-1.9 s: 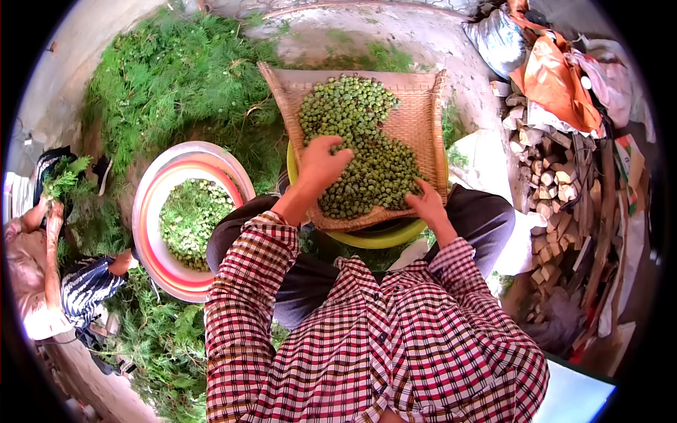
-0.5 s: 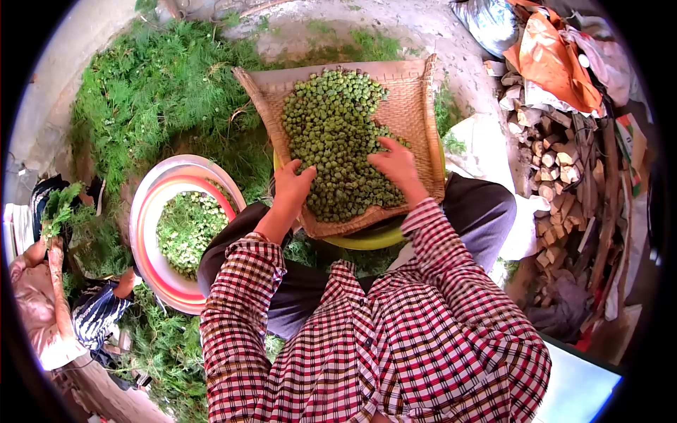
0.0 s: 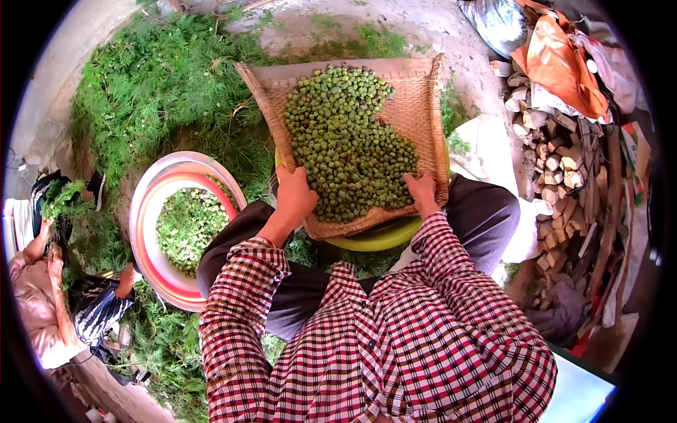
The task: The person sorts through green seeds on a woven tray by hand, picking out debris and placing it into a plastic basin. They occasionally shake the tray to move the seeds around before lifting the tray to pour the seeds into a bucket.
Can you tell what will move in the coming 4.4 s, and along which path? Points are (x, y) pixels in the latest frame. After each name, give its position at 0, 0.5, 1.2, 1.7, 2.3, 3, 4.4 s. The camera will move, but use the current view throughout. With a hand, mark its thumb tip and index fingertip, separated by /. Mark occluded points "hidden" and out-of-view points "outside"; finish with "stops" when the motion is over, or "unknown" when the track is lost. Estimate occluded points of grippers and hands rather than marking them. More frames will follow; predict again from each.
left hand: (309, 190)/(301, 173) (303, 196)/(303, 180) (304, 197)/(303, 179) (306, 196)/(302, 176) (306, 196)/(303, 177) (306, 195)/(303, 173) (323, 172)/(313, 154)
right hand: (406, 176)/(423, 172) (382, 178)/(402, 177) (348, 139)/(374, 137) (315, 142)/(331, 116) (364, 192)/(352, 167) (415, 148)/(405, 136) (392, 141)/(396, 140)

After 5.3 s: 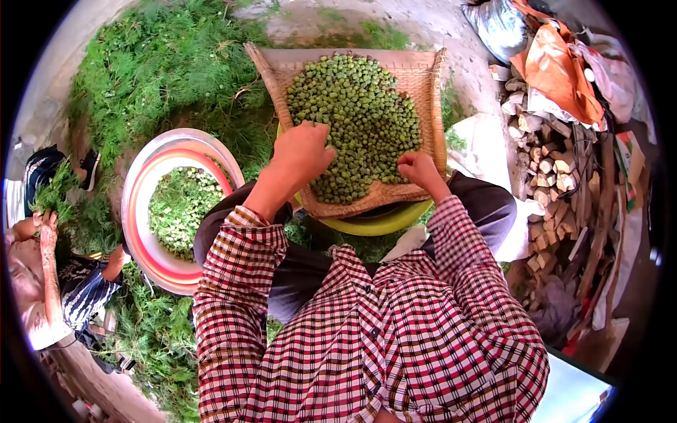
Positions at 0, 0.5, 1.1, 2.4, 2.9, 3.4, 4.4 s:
left hand: (331, 151)/(318, 138) (328, 149)/(317, 136) (330, 155)/(322, 141) (327, 159)/(319, 146) (324, 160)/(316, 146) (321, 159)/(314, 146) (318, 160)/(313, 150)
right hand: (400, 170)/(399, 167) (389, 151)/(390, 148) (406, 153)/(408, 158) (399, 168)/(402, 166) (398, 170)/(400, 168) (400, 165)/(400, 166) (379, 149)/(384, 152)

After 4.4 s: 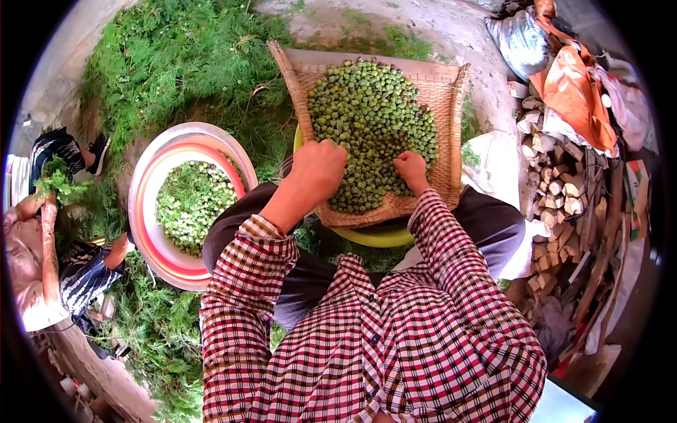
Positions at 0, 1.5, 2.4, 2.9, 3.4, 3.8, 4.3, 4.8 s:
left hand: (336, 171)/(332, 159) (329, 170)/(325, 160) (329, 168)/(324, 158) (353, 173)/(356, 155) (375, 200)/(382, 188) (367, 212)/(372, 192) (365, 218)/(368, 202) (364, 219)/(362, 206)
right hand: (395, 161)/(399, 163) (392, 143)/(393, 146) (371, 178)/(378, 174) (366, 169)/(367, 175) (410, 225)/(414, 225) (418, 178)/(422, 158) (386, 184)/(388, 163) (424, 167)/(426, 165)

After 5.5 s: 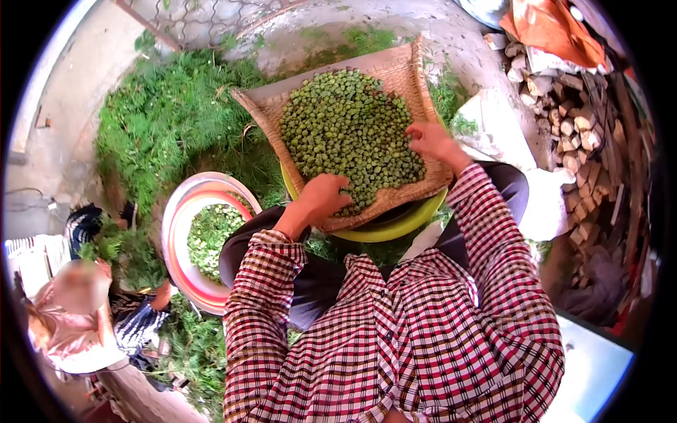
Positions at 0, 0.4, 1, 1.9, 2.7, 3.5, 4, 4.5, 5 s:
left hand: (346, 202)/(344, 187) (319, 174)/(307, 161) (318, 146)/(295, 129) (405, 151)/(383, 132) (367, 158)/(361, 152) (385, 161)/(383, 164) (391, 175)/(387, 175) (392, 117)/(393, 119) (372, 142)/(372, 139)
right hand: (413, 141)/(412, 135) (444, 102)/(439, 87) (436, 80)/(434, 69) (436, 73)/(431, 62) (433, 70)/(431, 58) (439, 70)/(435, 63) (439, 70)/(436, 63) (404, 121)/(400, 109) (413, 119)/(403, 103)

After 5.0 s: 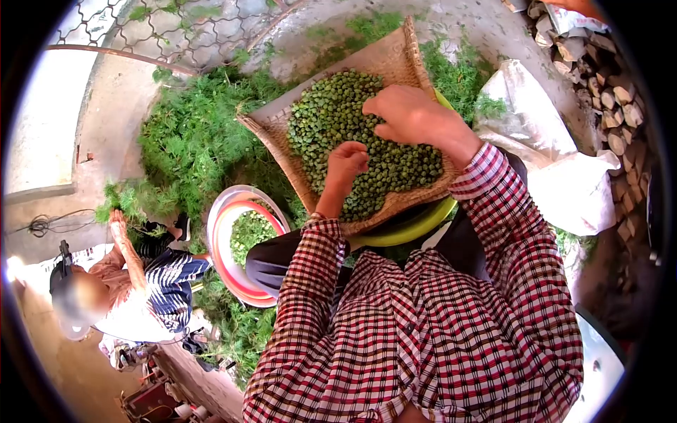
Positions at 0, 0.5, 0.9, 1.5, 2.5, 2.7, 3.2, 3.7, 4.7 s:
woven winnowing tray of green seeds: (362, 133) (362, 133) (362, 133) (362, 133) (362, 133) (362, 133) (362, 133) (369, 131) (382, 168)
left hand: (363, 150)/(362, 147) (382, 153)/(386, 149) (369, 152)/(368, 148) (410, 222)/(412, 210) (407, 156)/(405, 145) (381, 177)/(382, 165) (299, 186)/(283, 184) (309, 191)/(302, 191) (300, 231)/(296, 223)
right hand: (383, 128)/(372, 111) (386, 116)/(379, 96) (385, 112)/(378, 92) (386, 107)/(383, 92) (393, 88)/(388, 70) (392, 90)/(387, 71) (425, 91)/(429, 67) (432, 122)/(442, 109) (462, 188)/(474, 179)

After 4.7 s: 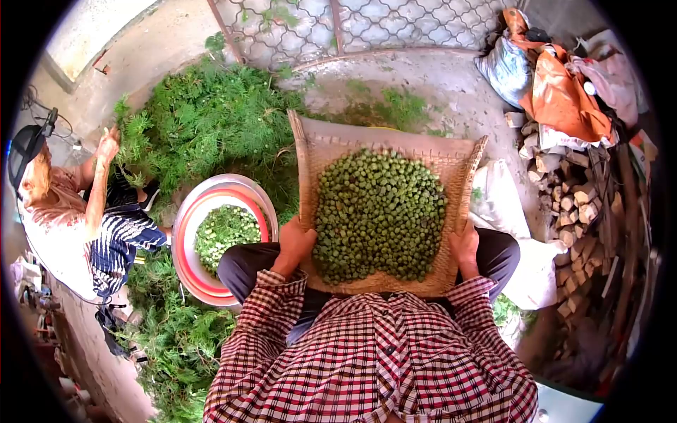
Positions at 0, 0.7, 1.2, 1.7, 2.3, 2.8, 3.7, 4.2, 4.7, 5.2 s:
woven winnowing tray of green seeds: (382, 208) (394, 176) (397, 176) (392, 178) (391, 177) (391, 182) (389, 178) (388, 192) stops
left hand: (312, 229)/(307, 222) (310, 203)/(304, 200) (313, 206)/(307, 203) (308, 209)/(300, 204) (311, 201)/(304, 199) (312, 216)/(306, 215) (312, 208)/(304, 206) (320, 205)/(313, 203) (324, 204)/(317, 203) (326, 174)/(305, 161)
right hand: (452, 231)/(462, 227) (470, 219)/(482, 216) (471, 224)/(482, 219) (472, 222)/(484, 219) (462, 209)/(471, 204) (458, 212)/(469, 214) (462, 215)/(473, 210) (452, 207)/(464, 205) (445, 195)/(455, 192) (415, 212)/(417, 203)

